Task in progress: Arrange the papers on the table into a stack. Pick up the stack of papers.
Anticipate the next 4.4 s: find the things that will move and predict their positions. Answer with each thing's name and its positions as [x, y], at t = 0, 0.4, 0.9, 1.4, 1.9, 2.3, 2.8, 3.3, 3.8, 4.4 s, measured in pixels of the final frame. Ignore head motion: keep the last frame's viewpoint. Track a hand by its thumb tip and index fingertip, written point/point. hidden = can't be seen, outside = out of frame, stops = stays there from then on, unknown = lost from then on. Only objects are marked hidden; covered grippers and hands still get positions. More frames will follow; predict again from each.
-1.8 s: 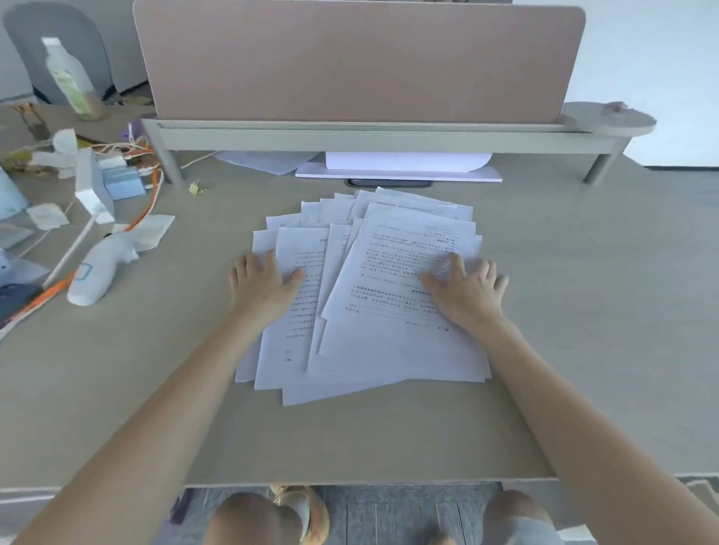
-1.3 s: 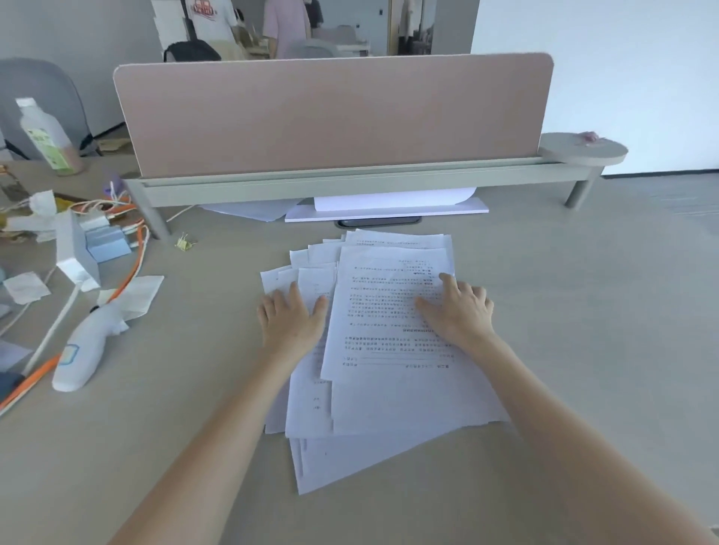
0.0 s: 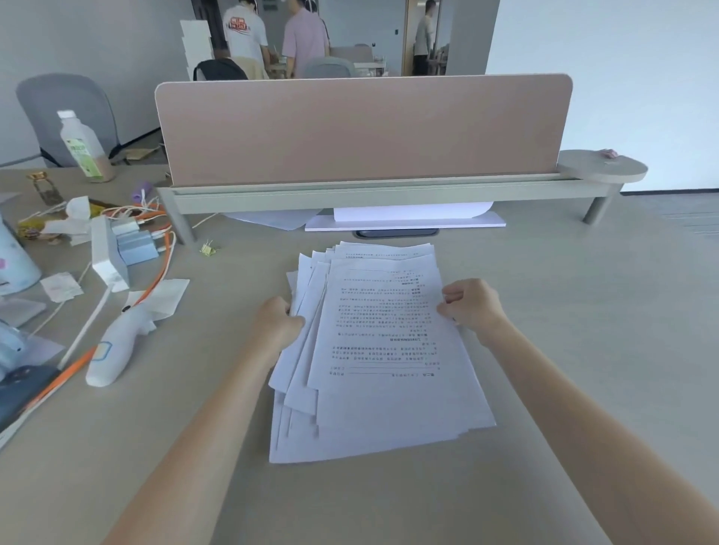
stack of printed white papers: [376, 348] [370, 333] [368, 331] [381, 330] [379, 330] [387, 282] [402, 147] [395, 195] [400, 210] [410, 222]
left hand: [294, 320]/[292, 320] [289, 300]/[294, 292] [295, 299]/[296, 290] [306, 297]/[312, 294] [321, 289]/[322, 295] [344, 273]/[334, 273] [343, 186]/[342, 177] [355, 210]/[354, 203] [355, 188]/[354, 180] [366, 173]/[370, 176]
right hand: [449, 313]/[457, 308] [438, 304]/[439, 292] [432, 300]/[433, 289] [431, 291]/[453, 288] [420, 293]/[422, 286] [428, 262]/[428, 254] [451, 171]/[458, 157] [446, 176]/[463, 158] [456, 136]/[482, 122] [471, 132]/[472, 106]

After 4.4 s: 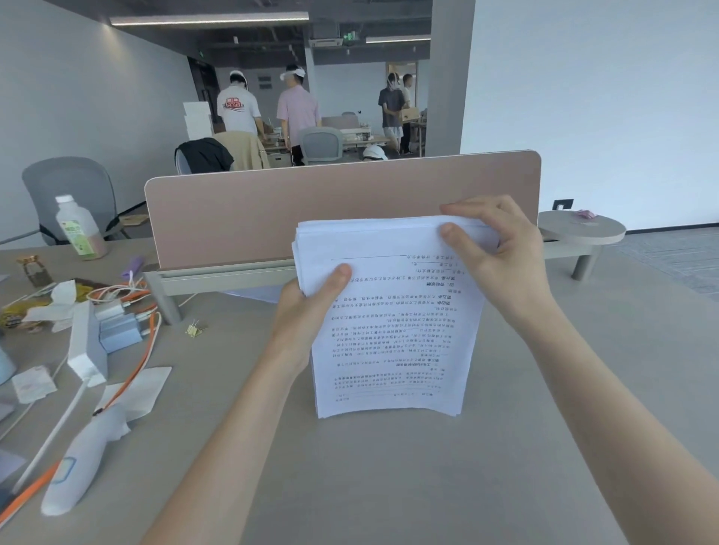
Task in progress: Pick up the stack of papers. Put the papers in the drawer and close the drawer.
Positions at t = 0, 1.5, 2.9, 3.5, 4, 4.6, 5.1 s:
stack of printed white papers: [393, 315] [389, 302] [627, 473] hidden hidden outside outside
left hand: [346, 267]/[351, 268] [363, 327]/[357, 322] [515, 422]/[507, 417] outside outside outside outside
right hand: [446, 226]/[444, 203] [429, 305]/[438, 293] [683, 468]/[683, 477] outside outside outside outside

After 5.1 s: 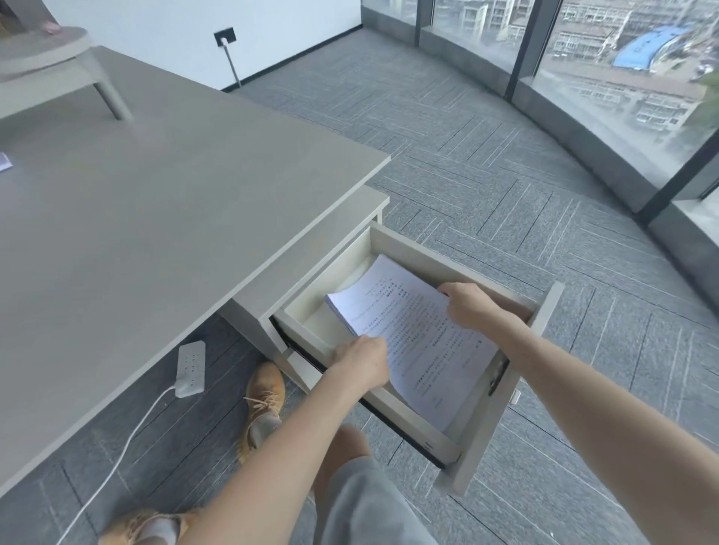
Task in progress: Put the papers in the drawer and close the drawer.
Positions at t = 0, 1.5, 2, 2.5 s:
stack of printed white papers: [413, 335] [347, 315] stops
light gray wooden drawer: [410, 348] [381, 329] [354, 308] [334, 293]
left hand: [371, 360]/[374, 364] [310, 248]/[316, 192] [290, 243]/[315, 189] [294, 243]/[315, 189]
right hand: [460, 302]/[442, 299] [449, 363]/[485, 298] [392, 325]/[429, 271] [352, 297]/[386, 251]

